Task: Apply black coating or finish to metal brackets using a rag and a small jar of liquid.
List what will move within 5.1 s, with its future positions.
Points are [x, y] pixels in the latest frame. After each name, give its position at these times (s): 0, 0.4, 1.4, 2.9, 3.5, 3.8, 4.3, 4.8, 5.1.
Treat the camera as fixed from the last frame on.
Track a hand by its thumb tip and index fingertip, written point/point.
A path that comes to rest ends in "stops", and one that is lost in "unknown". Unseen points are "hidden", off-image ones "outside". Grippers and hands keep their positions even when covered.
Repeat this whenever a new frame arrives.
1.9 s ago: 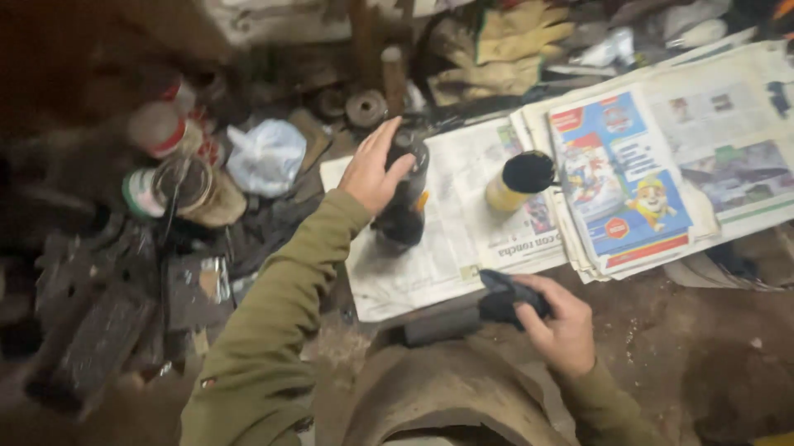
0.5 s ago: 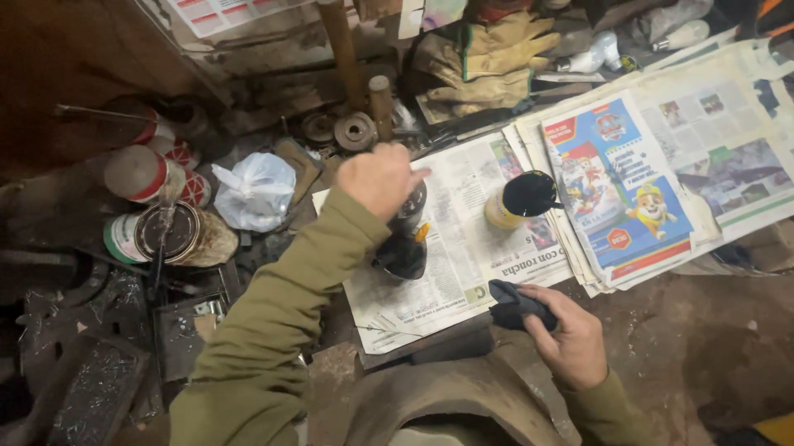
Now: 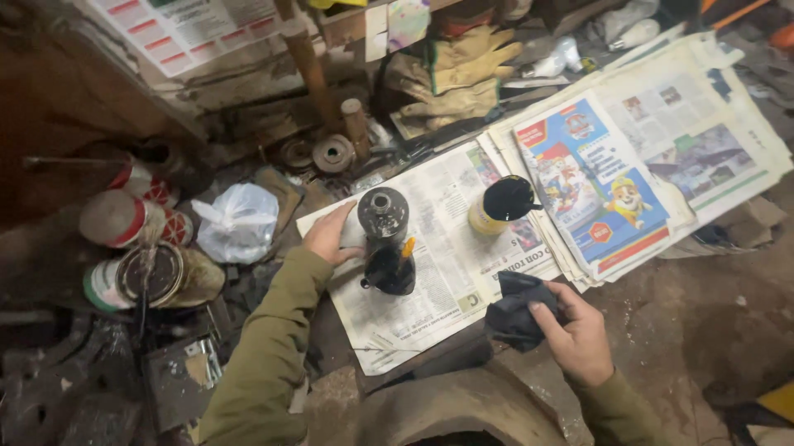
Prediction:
dark plastic bottle: [382, 223] [365, 208] [529, 424] [450, 244] stops
dark rag: [519, 310] [530, 323] [579, 386] [525, 375] [256, 392] [257, 376] [240, 338] [263, 382] [296, 379]
square metal bracket with hole: hidden hidden [272, 384] [272, 384] [257, 377] [247, 376] [245, 381] [237, 385] [261, 411]
left hand: [358, 254]/[352, 211] [366, 234]/[361, 180] outside/[531, 388] [425, 367]/[407, 355] [276, 407]/[217, 351] [272, 406]/[210, 353] [274, 405]/[206, 351] [266, 415]/[203, 358] outside/[228, 374]
right hand: [536, 307]/[532, 287] [557, 325]/[543, 308] [598, 386]/[584, 366] [552, 364]/[535, 354] [275, 398]/[259, 387] [264, 389]/[264, 378] [242, 375]/[243, 367] [281, 395]/[279, 384] [301, 399]/[304, 384]

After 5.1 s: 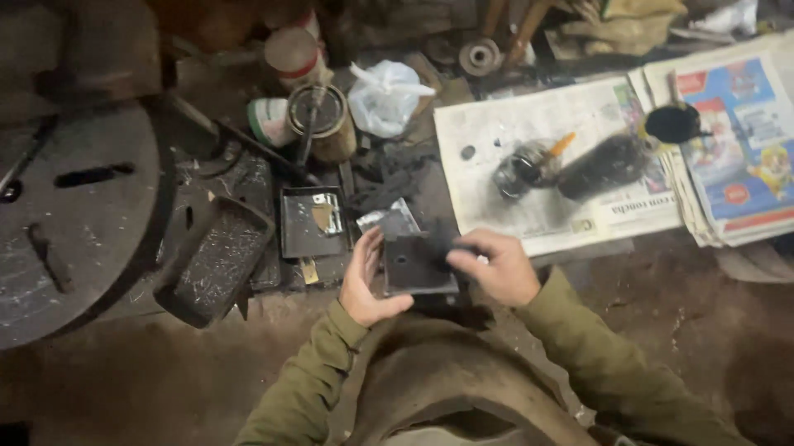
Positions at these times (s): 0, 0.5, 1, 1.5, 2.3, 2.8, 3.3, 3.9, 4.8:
dark rag: [449, 247] [524, 267] [555, 282] [578, 274] [553, 297] [515, 336] [596, 356] [579, 347] [556, 308]
square metal bracket with hole: [418, 263] [481, 310] [524, 308] [534, 302] [506, 321] [500, 363] [535, 379] [539, 358] [526, 333]
left hand: [408, 301]/[377, 231] [455, 313]/[462, 277] [481, 311]/[528, 309] [484, 307]/[530, 300] [489, 337]/[486, 323] [494, 387]/[486, 361] [514, 391]/[504, 361] [521, 360]/[516, 332] [522, 356]/[515, 310]
right hand: [452, 265]/[454, 254] [530, 297]/[537, 282] [550, 330]/[550, 323] [561, 327]/[567, 311] [556, 326]/[557, 309] [510, 325]/[511, 320] [591, 342]/[589, 325] [563, 327]/[560, 322] [554, 289]/[532, 286]

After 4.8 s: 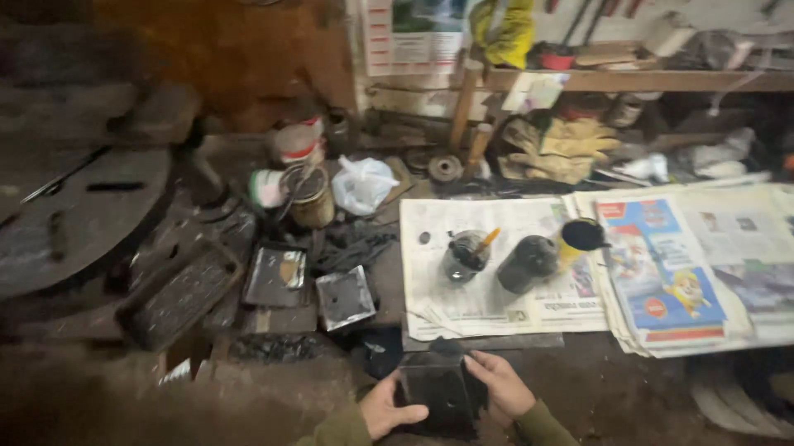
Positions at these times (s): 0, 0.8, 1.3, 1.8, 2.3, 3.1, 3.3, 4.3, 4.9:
dark rag: [471, 378] [443, 342] [454, 334] [465, 330] hidden hidden hidden [464, 395] [472, 391]
square metal bracket with hole: [435, 394] [433, 372] [413, 358] [422, 336] [434, 362] [434, 373] [447, 373] [425, 393] [426, 404]
left hand: [427, 415]/[433, 374] [439, 385]/[419, 331] [393, 342]/[396, 326] [390, 329]/[402, 328] [407, 347]/[412, 338] [396, 353]/[410, 357] [402, 379]/[407, 353] [400, 371]/[413, 384] [404, 378]/[414, 394]
right hand: [470, 359]/[454, 356] [440, 369]/[441, 351] [472, 353]/[469, 337] [456, 368]/[450, 344] [429, 444]/[424, 397] [444, 418]/[445, 413] [450, 383]/[441, 363] [483, 413]/[472, 393] outside/[446, 422]

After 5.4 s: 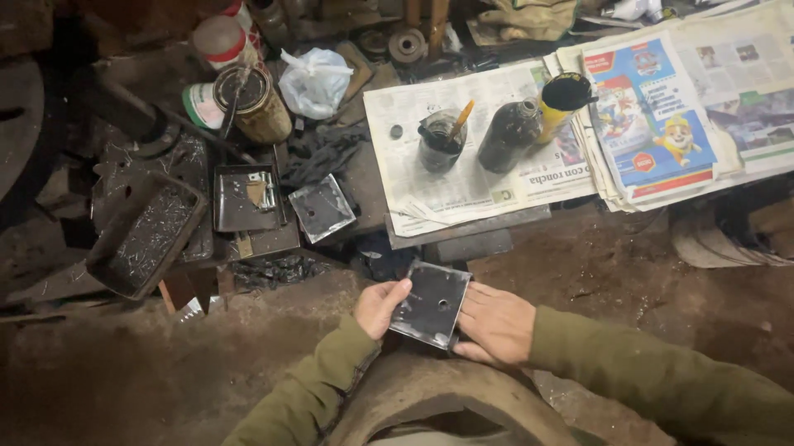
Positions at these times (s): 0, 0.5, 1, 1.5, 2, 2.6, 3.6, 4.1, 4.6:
dark rag: hidden hidden hidden hidden [459, 290] [434, 272] [477, 283] [474, 284] [446, 259]
square metal bracket with hole: [429, 305] [432, 309] [430, 302] [425, 288] [423, 287] [416, 275] [415, 218] [411, 207] [411, 207]
square metal bracket with hole: [321, 208] [321, 208] [321, 208] [321, 208] [321, 208] [321, 208] [321, 208] [321, 208] [319, 226]
left hand: [403, 282]/[415, 291] [407, 284]/[417, 294] [406, 278]/[417, 288] [399, 267]/[411, 274] [397, 271]/[408, 276] [386, 259]/[407, 266] [395, 217]/[391, 214] [332, 255]/[291, 186] [325, 254]/[293, 189]
right hand: [459, 351]/[440, 309] [460, 359]/[429, 329] [454, 373]/[424, 329] [470, 330]/[449, 319] [479, 337]/[457, 325] [473, 294]/[451, 275] [496, 279]/[481, 262] [493, 277]/[477, 268] [457, 255]/[443, 242]

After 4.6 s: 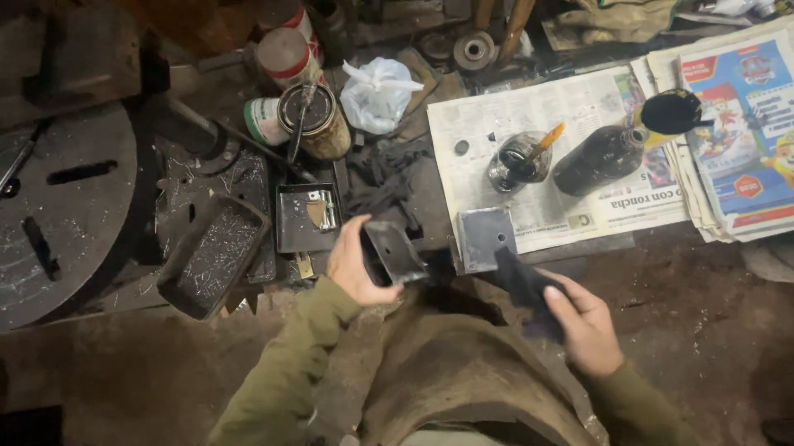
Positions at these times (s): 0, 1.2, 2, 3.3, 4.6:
dark rag: [531, 295] [498, 365] [514, 286] [470, 315] [564, 304]
square metal bracket with hole: [392, 253] [461, 351] [474, 319] [461, 305] [510, 298]
left hand: [397, 281]/[365, 213] [460, 365]/[453, 300] [445, 324]/[475, 295] [412, 307]/[474, 299] [493, 316]/[504, 293]
right hand: [545, 292]/[526, 274] [533, 374]/[501, 344] [534, 333]/[532, 303] [505, 348]/[490, 329] [582, 327]/[567, 304]

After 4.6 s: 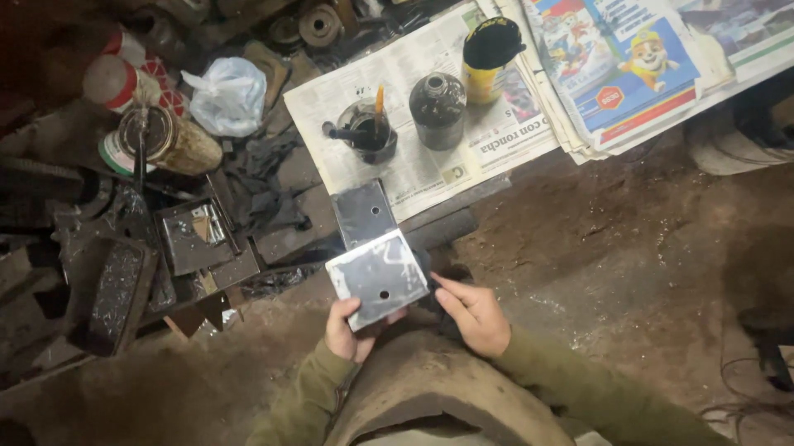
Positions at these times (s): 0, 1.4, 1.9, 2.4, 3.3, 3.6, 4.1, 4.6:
dark rag: [426, 275] hidden [340, 302] [360, 303] [404, 305] [371, 295] [370, 311] [369, 333]
square metal bracket with hole: [378, 280] [388, 275] [375, 279] [389, 325] [379, 303] [391, 324] [379, 315] [358, 320]
left hand: [358, 302]/[381, 275] [371, 296]/[392, 284] [354, 306]/[377, 302] [349, 298]/[373, 286] [337, 279]/[367, 275] [357, 290]/[372, 294] [343, 291]/[359, 297] [317, 288]/[355, 285]
right hand: [442, 293]/[432, 273] [395, 327]/[386, 303] [382, 317]/[360, 293] [398, 356]/[387, 341] [411, 346]/[402, 323] [367, 328]/[380, 313] [367, 302]/[384, 297] [369, 344]/[369, 334]

